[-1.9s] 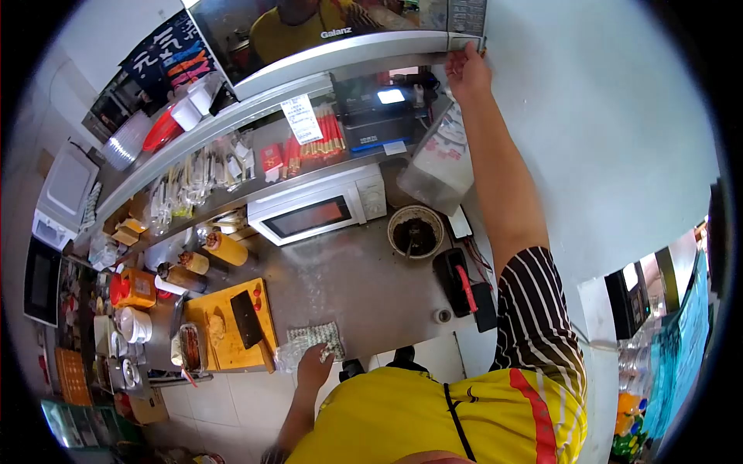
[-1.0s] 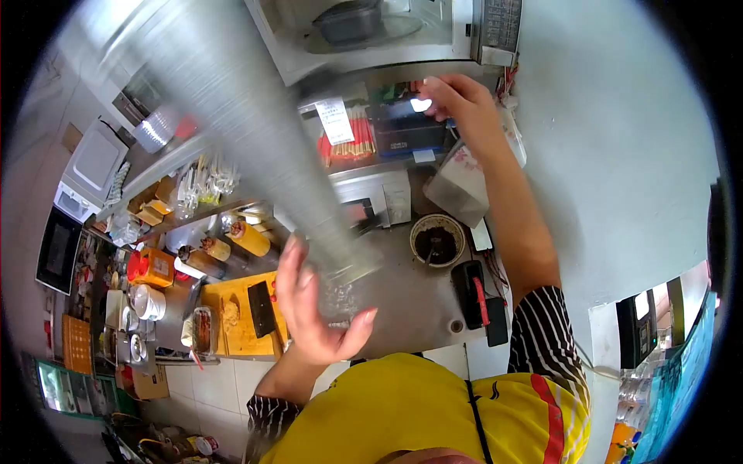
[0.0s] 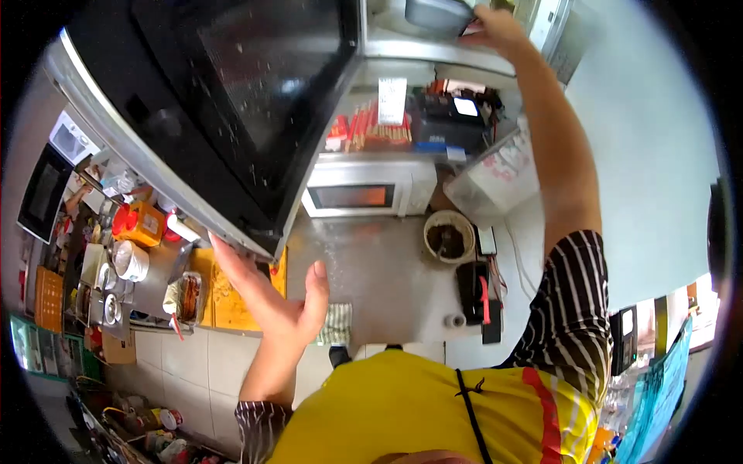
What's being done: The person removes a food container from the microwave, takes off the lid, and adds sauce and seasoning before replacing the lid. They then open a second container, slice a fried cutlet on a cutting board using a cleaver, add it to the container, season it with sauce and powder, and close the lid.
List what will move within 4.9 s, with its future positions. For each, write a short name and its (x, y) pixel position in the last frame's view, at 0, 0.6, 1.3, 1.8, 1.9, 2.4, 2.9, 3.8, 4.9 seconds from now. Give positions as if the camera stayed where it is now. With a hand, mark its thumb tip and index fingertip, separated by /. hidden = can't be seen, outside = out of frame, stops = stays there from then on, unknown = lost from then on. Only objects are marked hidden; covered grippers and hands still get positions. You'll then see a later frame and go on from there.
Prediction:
black and silver microwave door: (226, 99) hidden hidden hidden hidden hidden hidden hidden (442, 107)
gray rectangular meal container: (439, 14) (439, 270) (376, 311) (375, 311) (374, 311) (373, 310) (373, 310) (381, 309) (375, 298)
gray plastic container lid: (441, 3) (440, 264) (377, 309) (377, 308) (376, 309) (385, 284) (330, 262) stops
left hand: (317, 265)/(210, 230) (402, 283)/(414, 262) (360, 341)/(360, 336) (351, 333)/(351, 329) (351, 332)/(352, 328) (351, 343)/(348, 341) (339, 358)/(339, 358) (365, 278)/(362, 273) (296, 421)/(300, 413)
right hand: (474, 10)/(468, 19) (474, 285)/(471, 282) (394, 335)/(397, 334) (389, 346)/(395, 336) (390, 344)/(396, 336) (410, 296)/(411, 288) (366, 234)/(369, 233) (409, 338)/(408, 337) (503, 358)/(482, 333)

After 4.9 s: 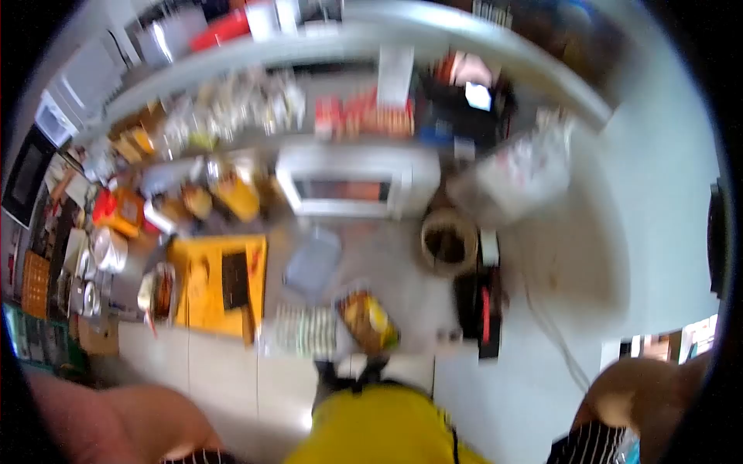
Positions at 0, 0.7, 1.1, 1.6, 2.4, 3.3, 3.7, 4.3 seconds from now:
gray rectangular meal container: (368, 321) (368, 321) (370, 322) (350, 324) stops
red cherry tomato half: (252, 269) (252, 269) (252, 269) (252, 269) (349, 299) (361, 311) (366, 315) (366, 315)
left hand: outside (167, 419)/(143, 384) (348, 350)/(346, 338) (313, 348)/(315, 333) (278, 354)/(281, 348) (321, 358)/(323, 351) (311, 367)/(310, 363) (315, 397)/(313, 394)
right hand: (536, 430)/(512, 397) (534, 366)/(509, 339) (391, 344)/(398, 329) (319, 308)/(322, 302) (343, 302)/(345, 294) (372, 314)/(367, 307) (441, 214)/(443, 213) (443, 194)/(445, 193)

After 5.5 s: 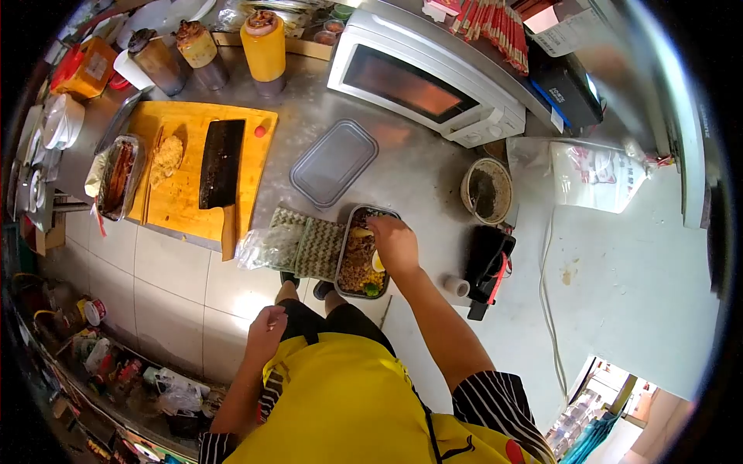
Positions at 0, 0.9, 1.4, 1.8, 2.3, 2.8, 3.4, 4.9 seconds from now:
dark brown sauce squeeze bottle: (158, 63) (158, 63) (158, 63) (158, 63) (153, 60) (111, 105) (373, 348) (364, 352)
left hand: (285, 317)/(282, 310) (289, 316)/(287, 309) (298, 315)/(295, 305) (192, 257)/(189, 253) (166, 54)/(139, 53) (113, 117)/(100, 109) (375, 329)/(375, 334) (363, 331)/(368, 339)
right hand: (373, 228)/(372, 223) (385, 231)/(384, 225) (381, 238)/(381, 228) (377, 239)/(379, 235) (370, 232)/(371, 228) (377, 233)/(380, 228) (382, 349)/(365, 346) (377, 336)/(355, 347)

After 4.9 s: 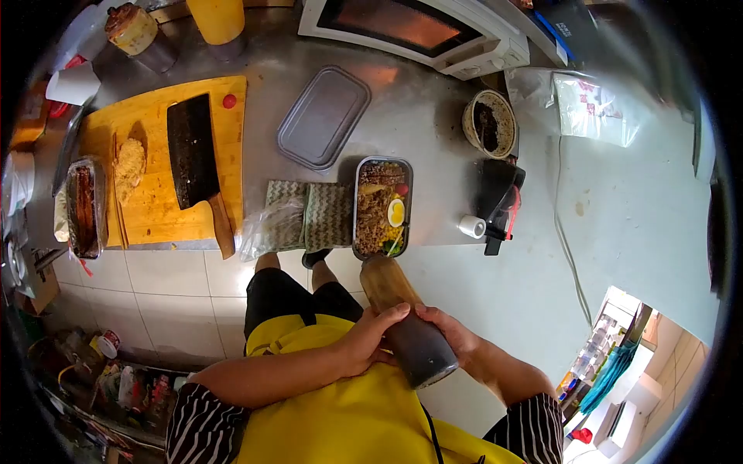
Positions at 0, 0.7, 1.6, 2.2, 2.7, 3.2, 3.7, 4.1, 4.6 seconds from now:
dark brown sauce squeeze bottle: (406, 321) (402, 316) (417, 317) (434, 297) (432, 284) (406, 317) (406, 325) (412, 323) (418, 326)
left hand: (406, 304)/(407, 307) (397, 304)/(398, 295) (414, 307)/(417, 300) (431, 287)/(432, 284) (429, 272)/(432, 268) (404, 307)/(399, 298) (405, 314)/(403, 305) (414, 311)/(402, 307) (421, 316)/(412, 313)
right hand: (419, 305)/(396, 319) (412, 308)/(395, 317) (426, 310)/(411, 319) (446, 292)/(428, 300) (446, 279)/(427, 284) (419, 310)/(403, 315) (418, 319)/(403, 323) (424, 315)/(403, 323) (436, 319)/(409, 326)

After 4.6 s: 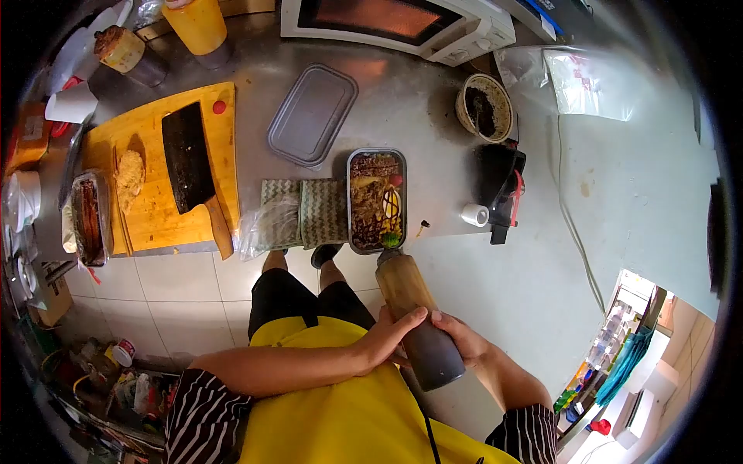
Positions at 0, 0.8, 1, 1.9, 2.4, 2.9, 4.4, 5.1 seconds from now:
dark brown sauce squeeze bottle: (418, 319) (421, 291) (419, 286) (165, 183) (77, 96) (87, 84) stops
metal spoon: (476, 121) (476, 121) (476, 121) (476, 121) (476, 121) (476, 121) (484, 130) (490, 134)
left hand: (419, 308)/(412, 306) (426, 277)/(406, 282) (423, 264)/(407, 276) (188, 211)/(174, 190) (84, 85)/(66, 94) (85, 92)/(78, 97) (475, 127)/(475, 110) (478, 131)/(465, 108)
right hand: (434, 310)/(409, 319) (439, 282)/(413, 293) (438, 272)/(411, 285) (358, 295)/(342, 265) unknown

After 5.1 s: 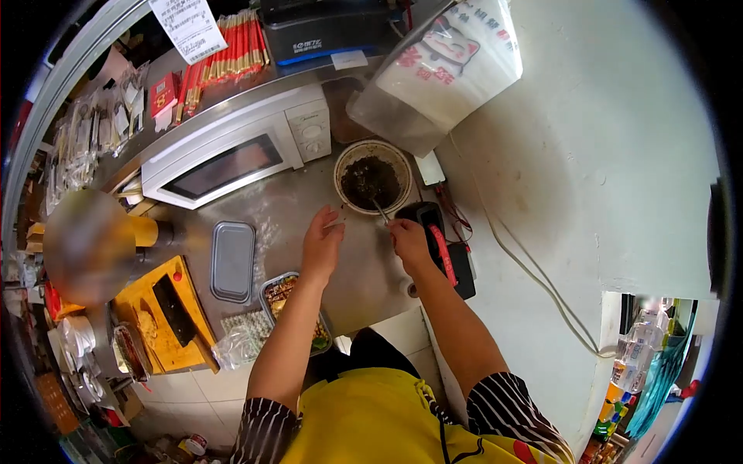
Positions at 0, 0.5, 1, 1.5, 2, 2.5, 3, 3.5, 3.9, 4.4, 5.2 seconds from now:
metal spoon: (380, 208) (371, 232) (321, 355) (314, 364) (317, 363) (319, 360) (322, 347) (317, 338) (334, 292) (374, 200) (375, 229)
left hand: (340, 227)/(328, 206) (281, 327)/(273, 308) (311, 384)/(292, 360) (312, 381)/(288, 352) (318, 380)/(294, 351) (323, 373)/(299, 342) (327, 365)/(308, 333) (307, 343)/(302, 342) (316, 327)/(307, 316) (359, 231)/(336, 208) (329, 314)/(313, 286)
right hand: (391, 225)/(386, 227) (385, 254)/(383, 256) (342, 368)/(341, 369) (333, 378)/(336, 377) (336, 380)/(341, 377) (335, 378)/(340, 375) (337, 369)/(342, 368) (338, 358)/(340, 358) (357, 321)/(362, 320) (380, 211)/(387, 209) (388, 252)/(388, 255)

